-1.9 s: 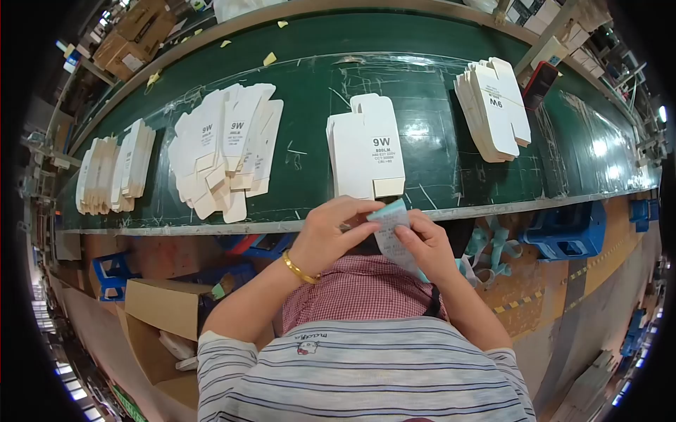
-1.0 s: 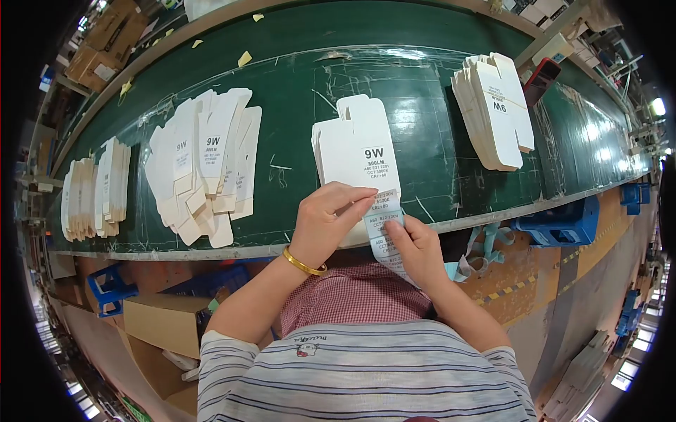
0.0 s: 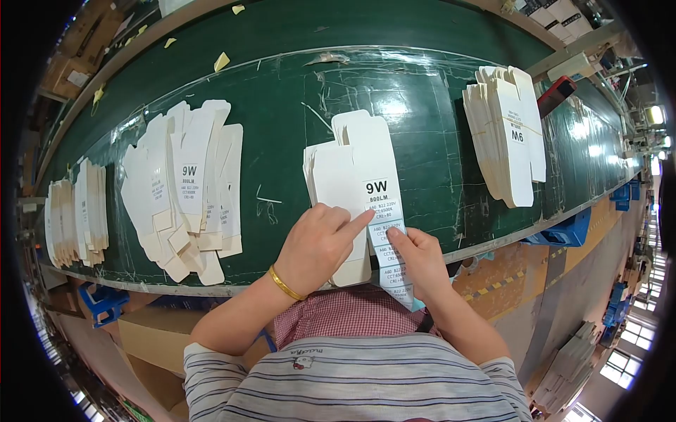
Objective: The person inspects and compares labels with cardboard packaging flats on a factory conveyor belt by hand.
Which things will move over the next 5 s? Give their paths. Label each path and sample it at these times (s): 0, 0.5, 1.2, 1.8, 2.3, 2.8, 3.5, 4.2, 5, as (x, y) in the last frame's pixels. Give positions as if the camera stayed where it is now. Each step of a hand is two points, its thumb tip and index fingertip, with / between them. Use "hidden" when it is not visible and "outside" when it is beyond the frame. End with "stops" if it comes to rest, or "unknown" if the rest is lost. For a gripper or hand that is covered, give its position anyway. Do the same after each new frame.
blue-backed label strip: (389, 253) (389, 253) (401, 298) (403, 319) (387, 326) (398, 308) (400, 288) (397, 260) (395, 248)
white 9W carton flat: (357, 193) (357, 193) (357, 193) (270, 161) (159, 187) stops
left hand: (345, 237)/(367, 215) (347, 235)/(369, 213) (364, 244)/(381, 227) (275, 268)/(278, 258) (372, 330)/(376, 305) (386, 309)/(392, 291) (387, 277)/(391, 267) (354, 251)/(371, 232) (353, 238)/(370, 211)
right hand: (393, 230)/(381, 237) (391, 232)/(380, 238) (405, 285)/(395, 286) (405, 304)/(395, 300) (390, 318)/(385, 307) (400, 298)/(406, 304) (399, 276)/(403, 272) (397, 233)/(386, 240) (394, 218)/(385, 229)

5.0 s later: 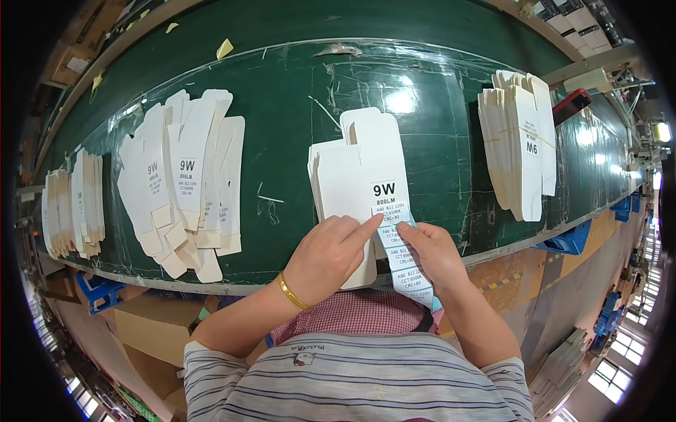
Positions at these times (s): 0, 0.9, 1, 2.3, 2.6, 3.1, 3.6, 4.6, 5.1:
blue-backed label strip: (400, 256) (399, 256) (399, 257) (406, 309) (402, 320) (409, 338) (432, 318) (398, 332) (395, 311)
white 9W carton flat: (362, 193) (362, 193) (362, 193) (363, 176) (356, 195) (154, 187) stops
left hand: (357, 244)/(377, 218) (358, 242)/(378, 216) (359, 241)/(379, 216) (389, 240)/(391, 224) (341, 275)/(354, 270) (366, 354)/(369, 334) (422, 344)/(433, 322) (381, 322)/(387, 311) (379, 297)/(384, 284)
right hand: (401, 224)/(391, 235) (399, 226)/(389, 234) (400, 226)/(389, 235) (422, 299)/(406, 298) (410, 313)/(400, 307) (412, 330)/(399, 322) (438, 310)/(428, 294) (400, 321)/(395, 312) (397, 293)/(399, 292)

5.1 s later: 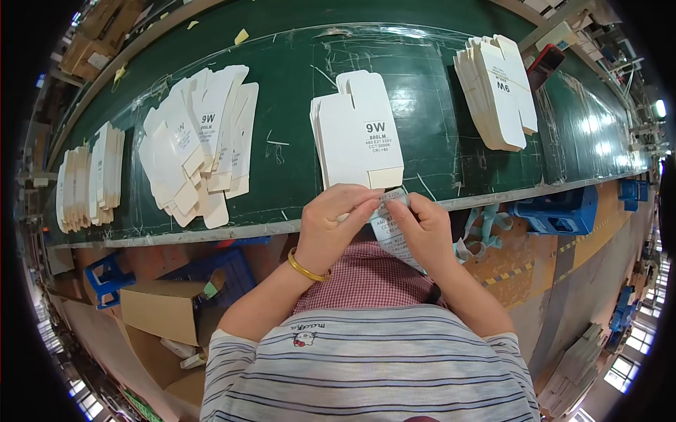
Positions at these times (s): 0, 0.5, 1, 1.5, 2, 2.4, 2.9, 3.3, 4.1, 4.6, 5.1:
blue-backed label strip: (390, 226) (388, 205) (389, 184) (389, 181) (389, 183) (389, 188) (404, 246) (407, 260) (401, 252) (396, 236) (396, 204)
white 9W carton flat: (360, 134) (360, 134) (360, 134) (360, 134) (360, 134) (360, 134) (360, 134) (359, 138) (180, 143) stops
left hand: (371, 206)/(376, 193) (348, 171)/(346, 140) (348, 171)/(365, 147) (350, 169)/(366, 144) (350, 170)/(367, 143) (351, 166)/(373, 143) (359, 171)/(374, 149) (369, 178)/(369, 172) (385, 254)/(390, 229) (381, 228)/(387, 213) (359, 177)/(364, 153)
right hand: (389, 206)/(393, 212) (392, 179)/(387, 187) (390, 160)/(383, 169) (390, 158)/(384, 168) (390, 161)/(384, 170) (392, 162)/(385, 177) (408, 229)/(400, 231) (405, 245)/(399, 242) (403, 240)/(401, 237) (399, 227)/(401, 229) (399, 181)/(394, 190)

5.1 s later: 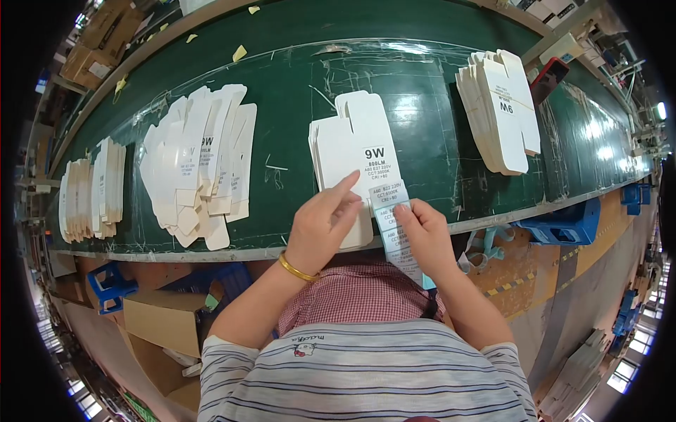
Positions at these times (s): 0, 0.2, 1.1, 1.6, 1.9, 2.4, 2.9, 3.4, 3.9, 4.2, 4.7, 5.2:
blue-backed label strip: (394, 232) (393, 217) (388, 211) (389, 213) (394, 237) (409, 276) (395, 285) (394, 285) (396, 258) (391, 239) (387, 211) (386, 208)
white 9W carton flat: (357, 161) (357, 161) (357, 161) (357, 161) (357, 161) (357, 161) (198, 142) (180, 163) stops
left hand: (357, 208)/(362, 184) (349, 203)/(362, 181) (353, 197)/(369, 173) (354, 194)/(373, 171) (356, 194)/(373, 171) (377, 199)/(382, 183) (192, 197)/(191, 182) (377, 279)/(382, 262) (379, 244)/(385, 227) (368, 217)/(374, 197) (346, 199)/(363, 176) (348, 194)/(364, 171)
right hand: (397, 210)/(392, 217) (393, 192)/(385, 199) (390, 184)/(381, 193) (389, 187)/(382, 196) (395, 219)/(391, 228) (411, 257)/(405, 263) (395, 272)/(387, 269) (396, 271)/(392, 260) (397, 240)/(401, 248) (399, 219)/(402, 235) (392, 185)/(390, 204) (390, 183)/(390, 201)

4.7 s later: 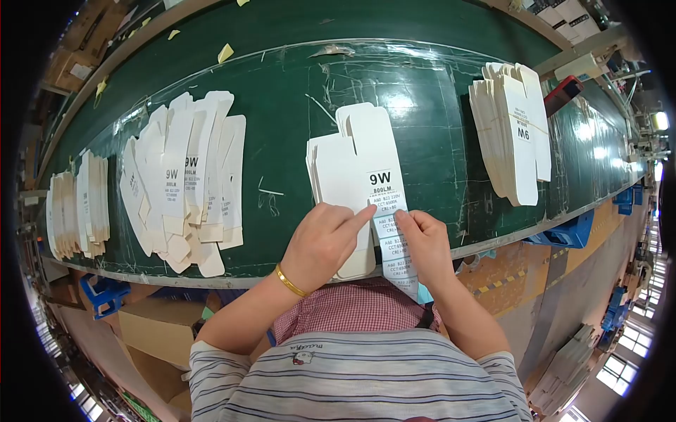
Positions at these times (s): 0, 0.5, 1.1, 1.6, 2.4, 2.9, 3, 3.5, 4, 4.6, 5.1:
blue-backed label strip: (393, 245) (392, 241) (393, 241) (400, 276) (408, 314) (397, 317) (401, 318) (401, 296) (401, 282) (395, 246) (394, 242)
white 9W carton flat: (359, 185) (359, 185) (359, 185) (359, 185) (271, 142) (159, 189) stops
left hand: (350, 232)/(370, 210) (352, 227)/(371, 204) (355, 226)/(376, 201) (363, 220)/(391, 199) (265, 253)/(268, 247) (382, 322)/(386, 298) (388, 318)/(392, 296) (386, 288)/(389, 272) (388, 269)/(393, 255) (351, 234)/(365, 213) (356, 229)/(374, 204)
right hand: (398, 214)/(395, 233) (397, 212)/(395, 229) (396, 214)/(394, 229) (404, 262)/(403, 271) (411, 299)/(407, 305) (401, 307)/(399, 294) (403, 312)/(404, 292) (407, 281)/(406, 276) (407, 263)/(408, 264) (401, 219)/(396, 235) (398, 212)/(393, 229)

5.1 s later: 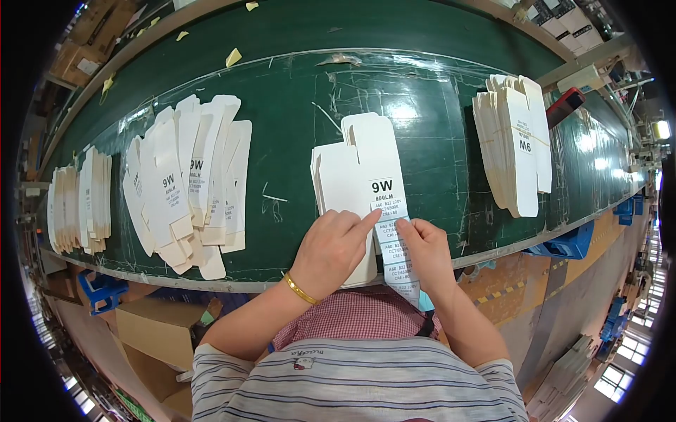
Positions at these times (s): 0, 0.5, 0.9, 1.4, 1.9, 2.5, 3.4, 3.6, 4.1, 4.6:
blue-backed label strip: (395, 251) (395, 252) (397, 258) (408, 299) (405, 323) (393, 325) (400, 285) (398, 268) (392, 251) (394, 251)
white 9W carton flat: (362, 193) (362, 193) (362, 193) (362, 193) (350, 201) (151, 197) stops
left hand: (358, 237)/(377, 213) (364, 232)/(382, 209) (369, 231)/(390, 207) (388, 240)/(400, 220) (348, 255)/(353, 250) (375, 326)/(380, 305) (386, 263)/(392, 247) (373, 240)/(380, 216) (353, 240)/(374, 218) (356, 236)/(377, 212)
right hand: (400, 222)/(395, 239) (399, 224)/(393, 237) (400, 239)/(397, 252) (411, 289)/(405, 290) (405, 312)/(401, 315) (396, 319)/(395, 306) (406, 270)/(405, 277) (404, 246)/(402, 257) (397, 221)/(394, 241) (398, 220)/(395, 239)

